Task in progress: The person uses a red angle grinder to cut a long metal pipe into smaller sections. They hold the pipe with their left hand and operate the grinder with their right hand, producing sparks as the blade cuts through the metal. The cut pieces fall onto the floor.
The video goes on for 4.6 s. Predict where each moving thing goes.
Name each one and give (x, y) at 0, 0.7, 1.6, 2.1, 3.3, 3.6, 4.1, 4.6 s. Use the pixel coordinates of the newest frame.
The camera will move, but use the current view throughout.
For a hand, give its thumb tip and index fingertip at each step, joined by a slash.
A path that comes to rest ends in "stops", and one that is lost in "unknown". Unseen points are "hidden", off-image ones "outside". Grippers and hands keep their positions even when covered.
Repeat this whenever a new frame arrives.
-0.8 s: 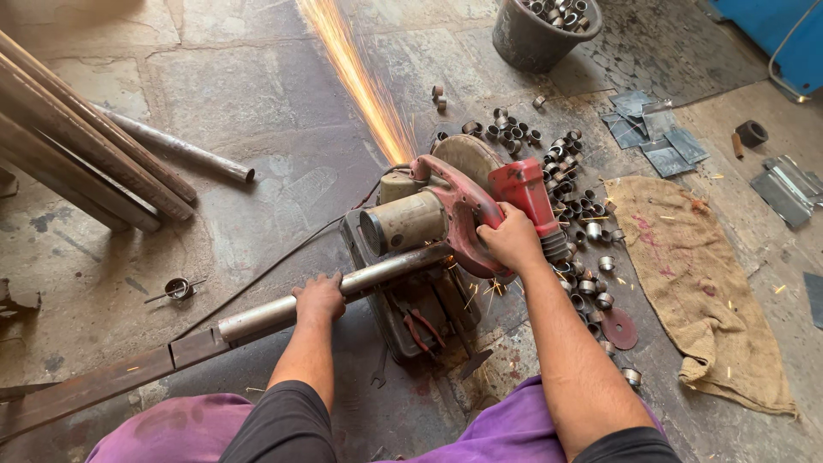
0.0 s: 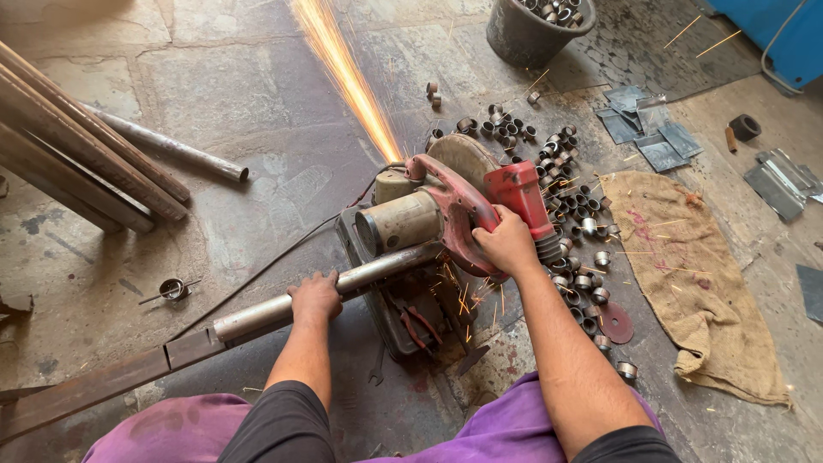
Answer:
red chop saw: (451, 210) (452, 211) (454, 211) (455, 216) (455, 173) stops
silver metal pipe: (328, 288) (329, 288) (330, 287) (331, 289) (342, 277) (384, 292) (330, 284) (411, 298)
left hand: (339, 300)/(334, 273) (339, 299)/(329, 276) (331, 300)/(329, 279) (333, 298)/(332, 279) (335, 292)/(346, 268) (368, 305)/(384, 283) (319, 298)/(329, 271) (390, 306)/(408, 287)
right hand: (476, 229)/(484, 213) (477, 232)/(485, 215) (477, 233)/(486, 216) (479, 244)/(488, 226) (466, 163)/(469, 157) stops

